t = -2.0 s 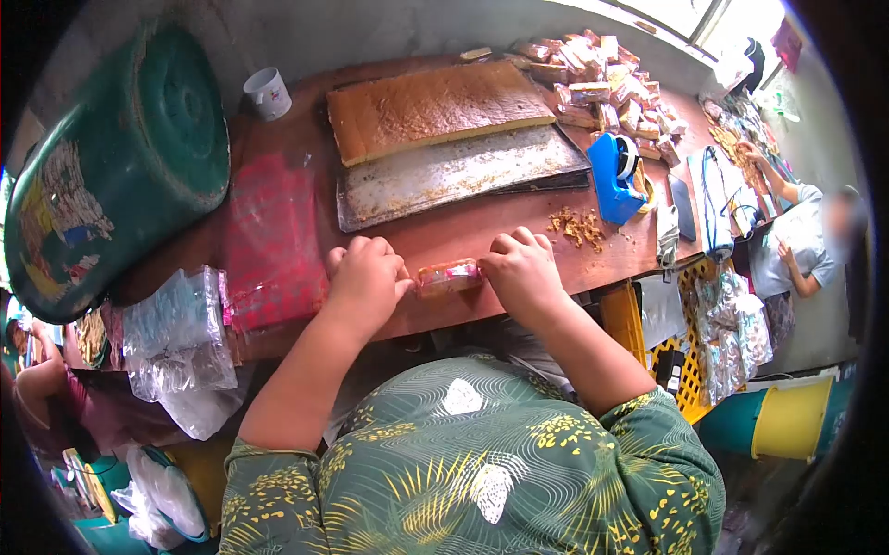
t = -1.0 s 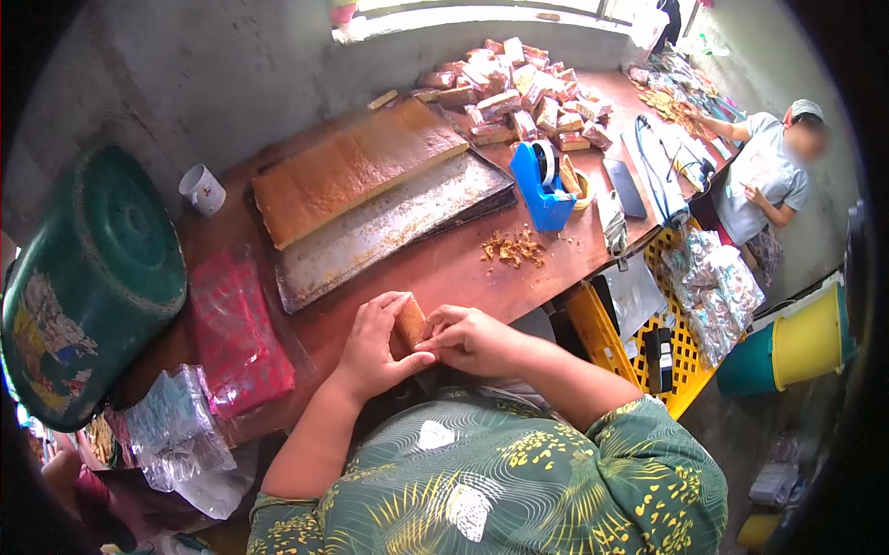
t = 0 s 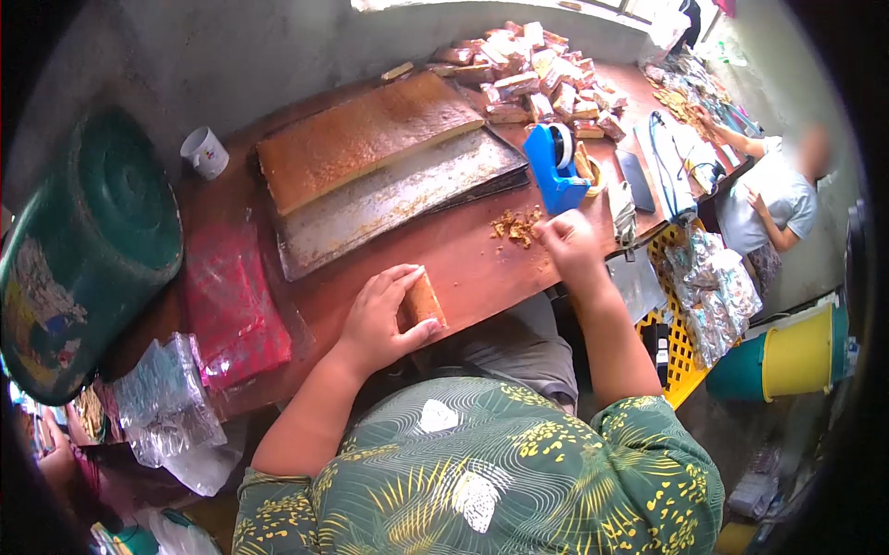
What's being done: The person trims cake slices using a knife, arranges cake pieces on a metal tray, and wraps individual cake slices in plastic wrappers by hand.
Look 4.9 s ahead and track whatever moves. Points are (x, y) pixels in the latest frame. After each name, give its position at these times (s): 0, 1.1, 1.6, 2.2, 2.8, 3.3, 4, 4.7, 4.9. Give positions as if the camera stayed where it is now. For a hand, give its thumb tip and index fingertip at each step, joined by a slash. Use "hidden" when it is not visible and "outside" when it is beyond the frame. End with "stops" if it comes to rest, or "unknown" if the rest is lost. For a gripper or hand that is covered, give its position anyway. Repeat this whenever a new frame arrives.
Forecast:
left hand: (436, 328)/(418, 273) (420, 316)/(413, 292) (423, 318)/(412, 294) (423, 317)/(412, 293) (420, 318)/(409, 295) (422, 321)/(408, 296) (430, 328)/(418, 299) (397, 298)/(400, 293) (398, 300)/(401, 294)
right hand: (536, 228)/(544, 236) (573, 160)/(567, 173) (584, 194)/(590, 199) (580, 199)/(584, 208) (585, 197)/(591, 197) (526, 234)/(534, 251) (449, 328)/(451, 296) (507, 249)/(501, 244) (475, 278)/(475, 273)

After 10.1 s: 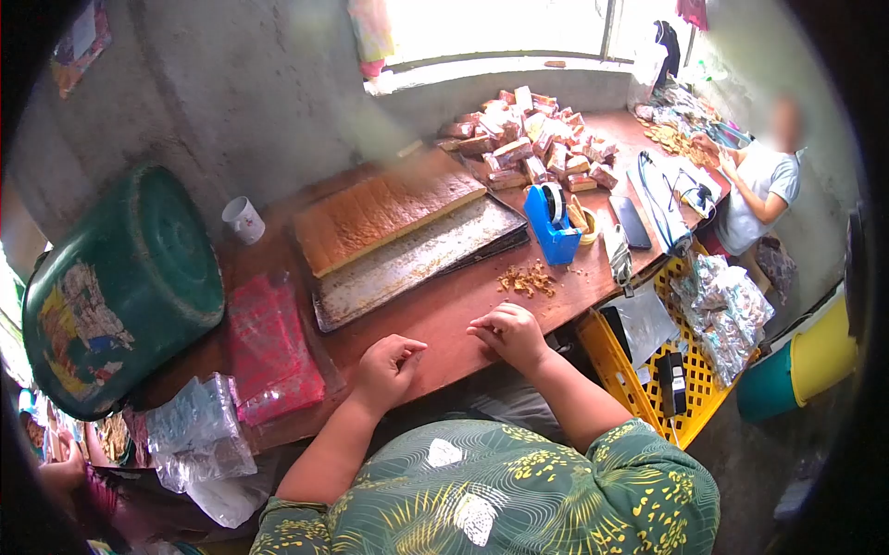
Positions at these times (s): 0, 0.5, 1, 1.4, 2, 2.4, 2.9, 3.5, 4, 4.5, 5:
right hand: (474, 331)/(479, 327) (475, 323)/(475, 317) (476, 319)/(477, 314) (475, 323)/(474, 319) (475, 325)/(477, 321) (480, 318)/(475, 313) (475, 320)/(478, 316) (475, 325)/(480, 320) (516, 281)/(505, 273) (505, 292)/(513, 292) (514, 280)/(511, 274)

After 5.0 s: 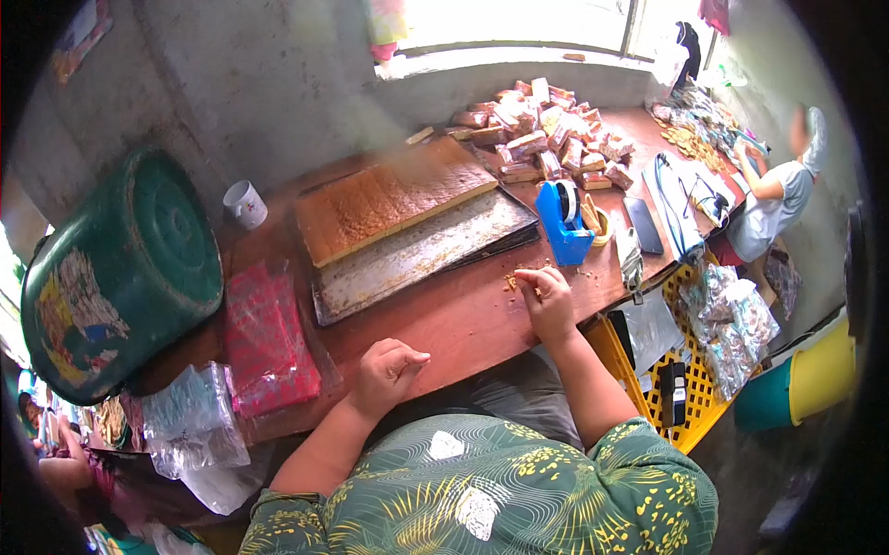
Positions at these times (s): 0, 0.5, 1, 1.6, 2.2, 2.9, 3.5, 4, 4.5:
left hand: (424, 362)/(423, 361) (428, 363)/(418, 360) (442, 351)/(441, 349) (510, 265)/(507, 256) (447, 271)/(505, 261) (377, 315)/(377, 311) stops
right hand: (522, 281)/(519, 274) (523, 276)/(521, 269) (516, 276)/(518, 267) (510, 289)/(514, 279) (481, 355)/(484, 297) (475, 323)/(478, 276) (431, 343)/(423, 316) (435, 340)/(428, 319) (434, 340)/(427, 323)

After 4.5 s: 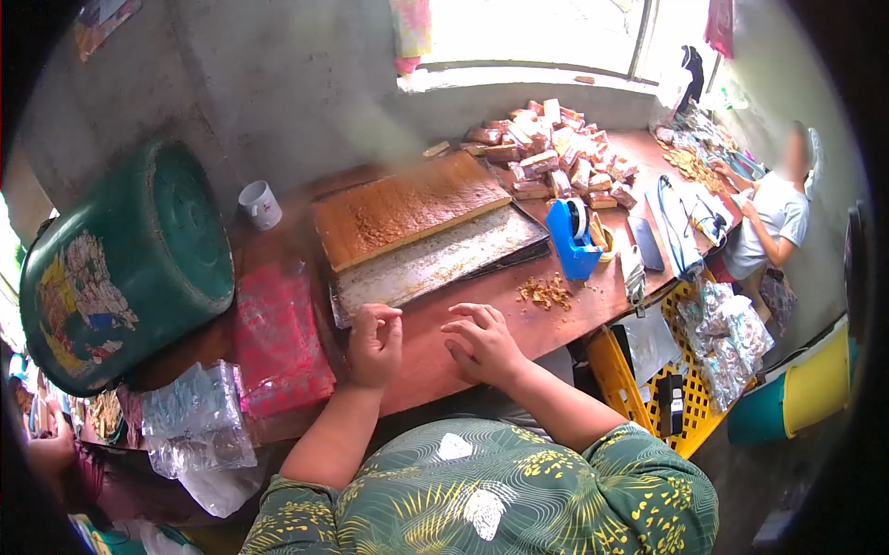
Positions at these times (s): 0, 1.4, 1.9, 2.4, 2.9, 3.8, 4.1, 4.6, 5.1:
left hand: (395, 320)/(395, 316) (446, 302)/(443, 283) (450, 306)/(444, 284) (448, 300)/(444, 306) (443, 293)/(435, 308) (456, 311)/(456, 307) unknown
right hand: (452, 345)/(446, 329) (491, 191)/(503, 177) (491, 195)/(503, 179) (363, 181)/(372, 166) (341, 178)/(366, 178) (317, 195)/(334, 191) (309, 192)/(326, 193) (310, 199)/(321, 197) (322, 199)/(326, 188)

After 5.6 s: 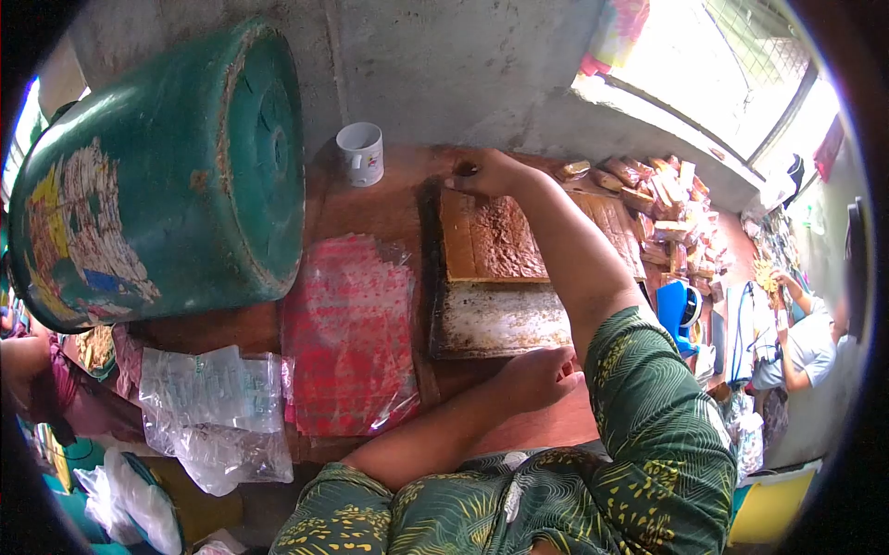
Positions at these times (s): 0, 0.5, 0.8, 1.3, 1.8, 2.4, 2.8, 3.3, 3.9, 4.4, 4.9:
bunch of brown cake slices: (469, 203) (468, 197) (464, 304) (472, 302) stops
bunch of brown cake slices: (533, 206) (533, 206) (533, 206) (533, 206) (531, 214) (540, 213) (536, 211) (564, 235) (553, 292) (552, 285) (552, 285)
right hand: (445, 186)/(452, 175) (459, 202)/(477, 167) (446, 297)/(459, 264) (495, 188)/(509, 173) (503, 185)/(514, 184) (528, 192)/(532, 170) (522, 198)/(531, 177) (564, 215)/(570, 186) (549, 282)/(542, 263) (560, 216)/(559, 200) (552, 189)/(561, 179)

